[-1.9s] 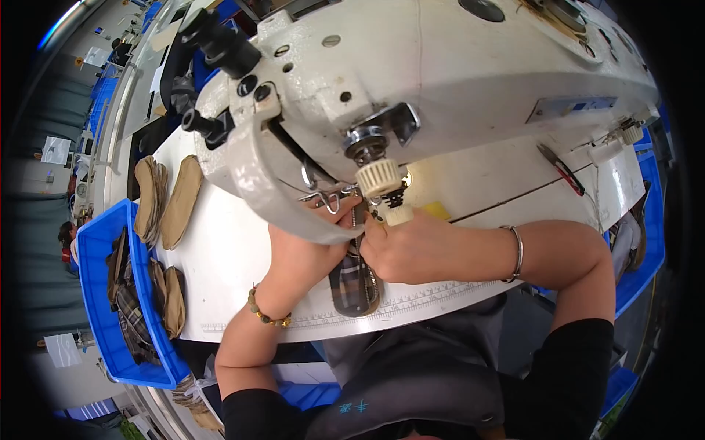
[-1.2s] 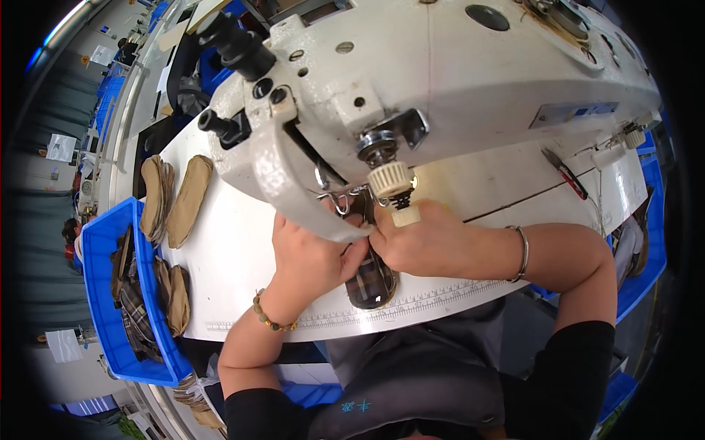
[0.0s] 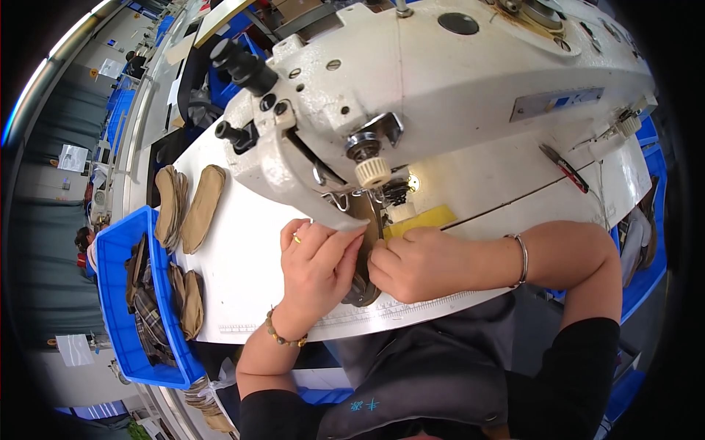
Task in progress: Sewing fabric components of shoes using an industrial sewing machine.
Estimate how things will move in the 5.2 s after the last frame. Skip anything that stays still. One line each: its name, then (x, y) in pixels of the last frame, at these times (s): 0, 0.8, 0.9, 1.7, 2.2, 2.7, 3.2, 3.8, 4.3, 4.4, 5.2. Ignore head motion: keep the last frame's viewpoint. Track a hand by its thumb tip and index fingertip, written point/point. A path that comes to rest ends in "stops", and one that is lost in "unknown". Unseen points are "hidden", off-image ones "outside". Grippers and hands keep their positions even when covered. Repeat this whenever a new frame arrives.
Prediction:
plaid pouch with tan panel: (363, 247) (370, 244) (372, 243) (371, 230) (369, 226) (349, 222) (359, 216) (362, 219) (359, 220) (359, 220) (365, 220)
left hand: (354, 244)/(359, 229) (357, 261)/(375, 242) (363, 266)/(381, 246) (366, 241)/(377, 228) (360, 236)/(366, 219) (355, 254)/(365, 236) (371, 251)/(383, 242) (365, 221)/(368, 207) (354, 223)/(362, 211) (355, 223)/(363, 210) (357, 225)/(368, 214)
right hand: (391, 264)/(395, 260) (405, 289)/(400, 271) (410, 294)/(401, 271) (404, 271)/(401, 253) (400, 261)/(399, 241) (402, 265)/(396, 241) (401, 279)/(401, 264) (392, 247)/(397, 243) (390, 252)/(393, 248) stops

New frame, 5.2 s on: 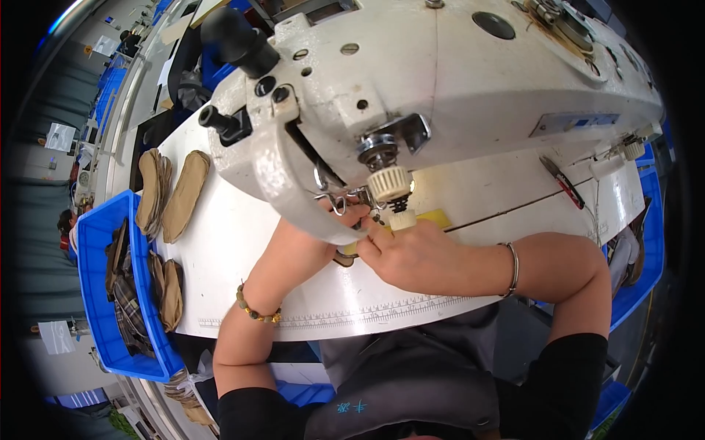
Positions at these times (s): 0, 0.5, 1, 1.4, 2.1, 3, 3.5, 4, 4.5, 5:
plaid pouch with tan panel: (355, 218) (351, 219) (345, 211) (347, 203) hidden (297, 201) (345, 209) (303, 206) (296, 207) (290, 208)
left hand: (346, 223)/(358, 212) (340, 218)/(350, 209) (328, 229)/(336, 204) (330, 215)/(345, 201) (334, 222)/(345, 208) (331, 214)/(344, 202) (329, 218)/(343, 203) (336, 221)/(348, 204) (329, 214)/(341, 200) (323, 222)/(333, 214)
right hand: (378, 254)/(383, 250) (376, 242)/(383, 241) (377, 237)/(378, 230) (386, 211)/(376, 202) (395, 233)/(379, 215) (394, 244)/(398, 239) (386, 245)/(392, 240) (391, 237)/(396, 234) (391, 242)/(396, 236) (392, 229)/(400, 225)

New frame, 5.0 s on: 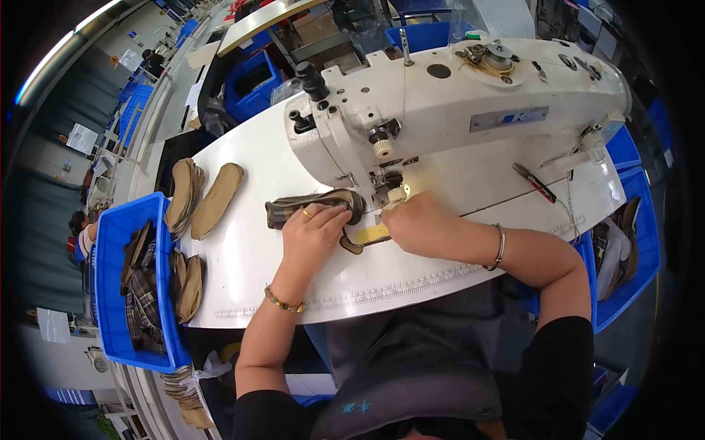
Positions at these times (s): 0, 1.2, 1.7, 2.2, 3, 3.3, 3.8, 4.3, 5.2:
tan oval fabric panel: (217, 199) (217, 199) (217, 199) (217, 199) (219, 190) (298, 230) (336, 253) stops
plaid zippered pouch with tan lining: (192, 288) (192, 288) (192, 288) (192, 288) (192, 288) (192, 288) (188, 292) (235, 309) (335, 366)
left hand: (340, 222)/(349, 214) (378, 273)/(377, 267) (375, 279)/(373, 273) (239, 215)/(233, 206) (216, 208)/(217, 207) (301, 252)/(306, 245) (208, 269)/(200, 261) (207, 324)/(206, 302) (328, 322)/(337, 343)

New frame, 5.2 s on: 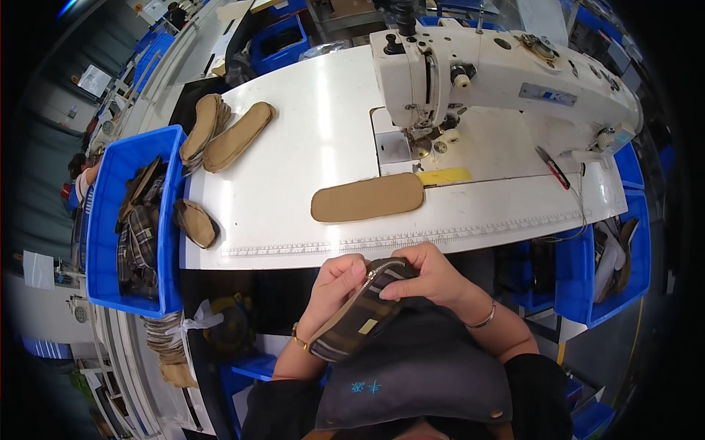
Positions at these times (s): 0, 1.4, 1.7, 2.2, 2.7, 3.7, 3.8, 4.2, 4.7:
tan oval fabric panel: (367, 197) (367, 197) (367, 197) (367, 197) (367, 197) (355, 164) (349, 172) (324, 162) (323, 159)
plaid zippered pouch with tan lining: (361, 309) (392, 297) (389, 300) (398, 279) (402, 285) (355, 210) (353, 186) stops
left hand: (357, 260)/(361, 287) (371, 267)/(388, 259) (395, 283)/(400, 278) (393, 264)/(403, 262) (393, 274)/(404, 269) (375, 178)/(379, 184) (386, 164)/(391, 167) (387, 164)/(386, 162) (393, 164)/(393, 160)
right hand: (387, 295)/(383, 277) (413, 240)/(400, 265) (408, 243)/(390, 258) (413, 227)/(401, 251) (412, 230)/(403, 260) (395, 235)/(385, 196) (391, 235)/(379, 195) (397, 228)/(387, 194) (413, 206)/(410, 199)

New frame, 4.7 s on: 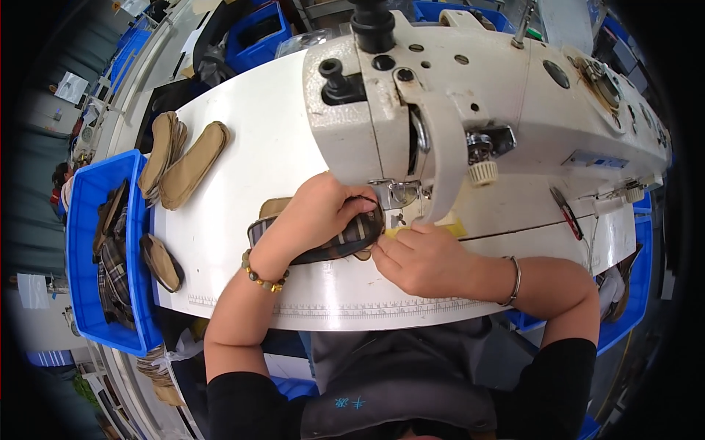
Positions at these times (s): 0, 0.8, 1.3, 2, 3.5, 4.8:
tan oval fabric panel: (280, 207) (277, 209) (277, 207) (279, 210) (288, 190) (284, 196)
plaid zippered pouch with tan lining: (319, 232) (318, 232) (320, 231) (320, 233) (318, 211) (315, 211)
left hand: (369, 208)/(370, 200) (370, 206)/(370, 199) (372, 205)/(371, 199) (375, 202)/(367, 189) (377, 211)/(382, 196) (365, 195)/(369, 181)
right hand: (391, 261)/(388, 252) (399, 253)/(386, 235) (399, 251)/(390, 232) (401, 251)/(388, 228) (401, 211)/(401, 202) (410, 236)/(413, 236)

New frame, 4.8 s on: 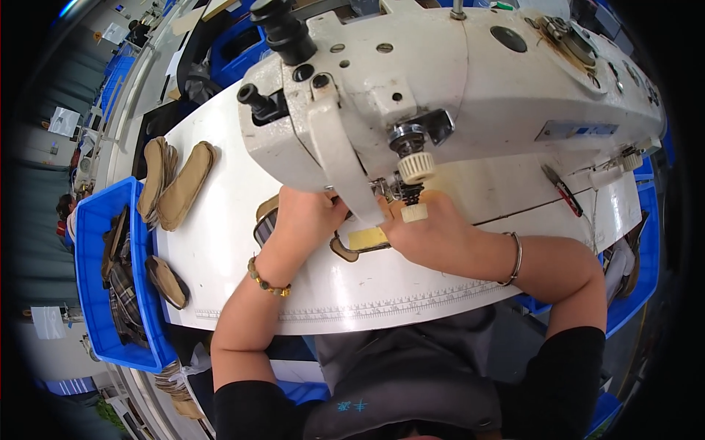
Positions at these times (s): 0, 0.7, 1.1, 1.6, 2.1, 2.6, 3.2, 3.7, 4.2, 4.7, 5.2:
tan oval fabric panel: (269, 207) hidden hidden (299, 279) (321, 285) (365, 299) (377, 294) (375, 293) (373, 296) (367, 276) (361, 255)
plaid zippered pouch with tan lining: (303, 218) (322, 251) (327, 253) (333, 255) (342, 261) (350, 264) (357, 263) (360, 257) (362, 255) (361, 241) (358, 229)
left hand: (350, 196)/(352, 182) (354, 195)/(343, 181) (355, 196)/(345, 173) (349, 193)/(341, 170) (357, 198)/(340, 184) (360, 218)/(358, 207) (362, 223)/(366, 206) (349, 244)/(374, 225) (355, 243)/(376, 224) (351, 259)/(369, 225) (332, 255)/(353, 227)
right hand: (400, 232)/(403, 231) (384, 234)/(389, 230) (381, 231)/(393, 228) (392, 250)/(382, 234) (382, 267)/(386, 259) (390, 271)/(382, 248) (396, 270)/(394, 246) (395, 268)/(390, 244) (392, 275)/(388, 253) (393, 260)/(396, 249) (392, 272)/(391, 257)

